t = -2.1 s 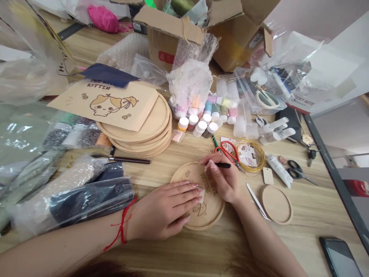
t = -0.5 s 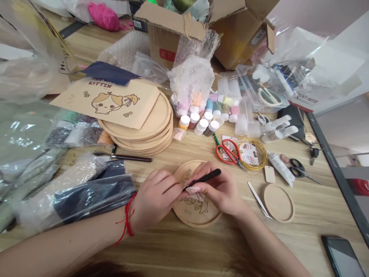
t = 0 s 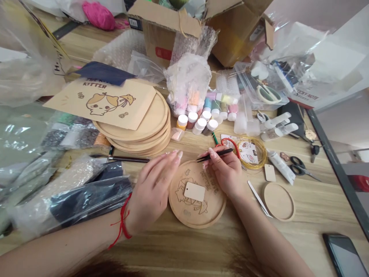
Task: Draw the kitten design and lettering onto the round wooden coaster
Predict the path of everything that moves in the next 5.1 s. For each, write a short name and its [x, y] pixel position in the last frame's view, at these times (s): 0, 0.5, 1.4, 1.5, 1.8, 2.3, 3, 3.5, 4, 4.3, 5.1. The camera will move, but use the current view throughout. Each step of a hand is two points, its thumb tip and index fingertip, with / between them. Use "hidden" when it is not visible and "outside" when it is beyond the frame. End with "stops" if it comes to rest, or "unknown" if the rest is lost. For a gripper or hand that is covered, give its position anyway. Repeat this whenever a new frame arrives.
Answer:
black tweezers: [215, 155] [212, 155] [213, 159] [211, 160] [210, 160] [210, 159] [205, 162] [202, 164] [203, 163] [200, 167] [204, 163]
small rectangular wooden tag: [194, 192] [199, 192] [192, 176] stops
left hand: [166, 178]/[182, 158] [195, 240]/[205, 203] [193, 219]/[196, 191] [193, 219]/[198, 192] [194, 219]/[198, 188] [193, 216]/[194, 184] [191, 212]/[195, 183] [191, 212]/[196, 183] [191, 209]/[196, 183] stops
right hand: [210, 152]/[212, 154] [207, 153]/[209, 155] [207, 159]/[205, 159] [206, 160]/[204, 159] [205, 160]/[203, 159] [205, 159]/[203, 158] [200, 161]/[199, 164] [202, 165]/[198, 168] [202, 164]/[197, 166] [201, 168]/[195, 171] [200, 164]/[198, 166]

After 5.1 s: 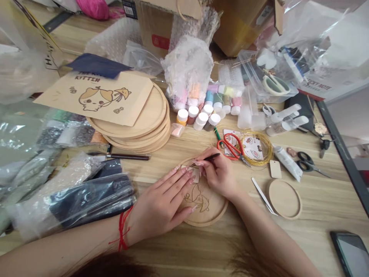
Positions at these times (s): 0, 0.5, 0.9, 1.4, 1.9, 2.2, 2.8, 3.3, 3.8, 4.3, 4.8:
black tweezers: [205, 160] [205, 161] [205, 160] [205, 161] [205, 161] [205, 160] [205, 160] [209, 157] [211, 155] [214, 153] [213, 152]
small rectangular wooden tag: [193, 174] [193, 174] [193, 174] [193, 174] [193, 173] [193, 174] [193, 173] [193, 174] [194, 172] [194, 171] [197, 181]
left hand: [191, 207]/[198, 181] [192, 205]/[196, 180] [191, 206]/[196, 181] [191, 206]/[196, 180] [190, 208]/[197, 179] [190, 208]/[195, 179] [191, 207]/[196, 179] [191, 206]/[198, 180] [195, 210]/[199, 177] [195, 211]/[199, 176] [194, 214]/[202, 186]
right hand: [202, 161]/[200, 163] [202, 161]/[199, 163] [202, 161]/[199, 164] [203, 162]/[199, 163] [203, 161]/[200, 163] [202, 161]/[199, 162] [201, 161]/[199, 161] [204, 156]/[204, 159] [205, 153]/[207, 157] [208, 150]/[209, 153] [207, 149]/[209, 153]

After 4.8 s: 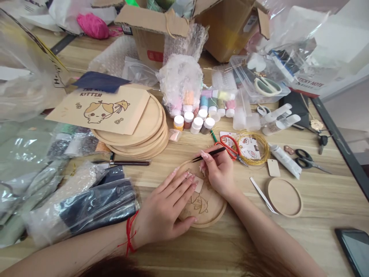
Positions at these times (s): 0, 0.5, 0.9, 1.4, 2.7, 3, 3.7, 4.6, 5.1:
black tweezers: [209, 155] [208, 155] [210, 155] [211, 155] [198, 162] [199, 160] [221, 151] [220, 153] [233, 147]
small rectangular wooden tag: [195, 183] [193, 181] [194, 181] [193, 180] [195, 178] [196, 178] [198, 192] [198, 192] [197, 188]
left hand: [194, 215]/[200, 187] [195, 210]/[196, 177] [194, 221]/[197, 195] [194, 214]/[195, 185] [194, 218]/[195, 178] [195, 218]/[196, 176] [190, 203]/[196, 182] [197, 224]/[203, 214] [201, 235]/[212, 210]
right hand: [203, 152]/[205, 155] [203, 152]/[205, 155] [204, 153]/[206, 156] [204, 149]/[208, 154] [193, 157]/[191, 161] [195, 155]/[193, 161] [219, 145]/[218, 150] [216, 147]/[218, 151] [234, 140]/[229, 148]

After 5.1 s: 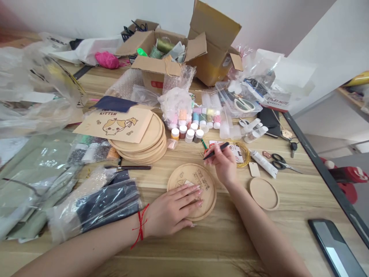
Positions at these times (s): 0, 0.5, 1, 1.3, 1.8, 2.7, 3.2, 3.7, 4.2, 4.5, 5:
black tweezers: [216, 151] [218, 150] [206, 153] [194, 148] [198, 151] [202, 184] [195, 179] [196, 180] [195, 180] stops
left hand: [195, 226]/[203, 204] [191, 224]/[201, 216] [186, 221]/[193, 217] [187, 222]/[193, 219] [187, 221]/[192, 220] stops
right hand: [216, 146]/[214, 152] [211, 151]/[210, 152] [201, 153]/[198, 148] [194, 148]/[190, 146] [199, 150]/[196, 149] [202, 184]/[200, 181] [195, 180]/[192, 175] [196, 182]/[193, 177] [195, 181]/[191, 177] stops

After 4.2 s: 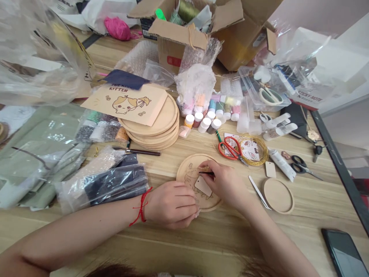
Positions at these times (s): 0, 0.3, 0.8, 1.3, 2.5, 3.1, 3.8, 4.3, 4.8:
black tweezers: [208, 173] [208, 173] [207, 172] [216, 187] [215, 178] stops
red-handled scissors: [234, 152] [234, 152] [234, 152] [234, 152] [231, 148] [254, 148] [215, 163] [215, 162] [213, 161]
left hand: [198, 213]/[201, 213] [198, 214]/[200, 212] [197, 214]/[199, 213] [197, 211]/[200, 212] [193, 199]/[193, 205] [193, 199]/[194, 203] [194, 191]/[197, 176] [195, 195]/[199, 186] [195, 195]/[199, 187]
right hand: [205, 173]/[201, 169] [205, 173]/[202, 168] [204, 172]/[202, 166] [207, 190]/[207, 181] [228, 149]/[232, 144] [247, 140]/[252, 137] [204, 166]/[211, 167] [203, 164]/[210, 163] [201, 163]/[207, 161]

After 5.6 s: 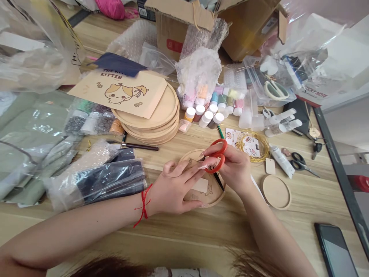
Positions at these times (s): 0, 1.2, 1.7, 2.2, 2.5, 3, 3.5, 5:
black tweezers: [217, 178] [217, 178] [217, 178] [217, 178] [217, 178] [217, 178] [218, 170] [218, 154]
red-handled scissors: [212, 158] [227, 153] [234, 151] stops
left hand: [204, 204]/[206, 170] [206, 205]/[210, 171] [205, 204]/[210, 173] [196, 204]/[203, 195] [195, 204]/[200, 197] [195, 202]/[199, 196] [198, 202]/[208, 191] [197, 196]/[200, 182]
right hand: [204, 156]/[204, 158] [223, 145]/[219, 152] [235, 151]/[233, 150] [207, 167]/[204, 168] [207, 164]/[204, 167] [212, 142]/[208, 141] [219, 174]/[216, 167] [200, 153]/[205, 154]

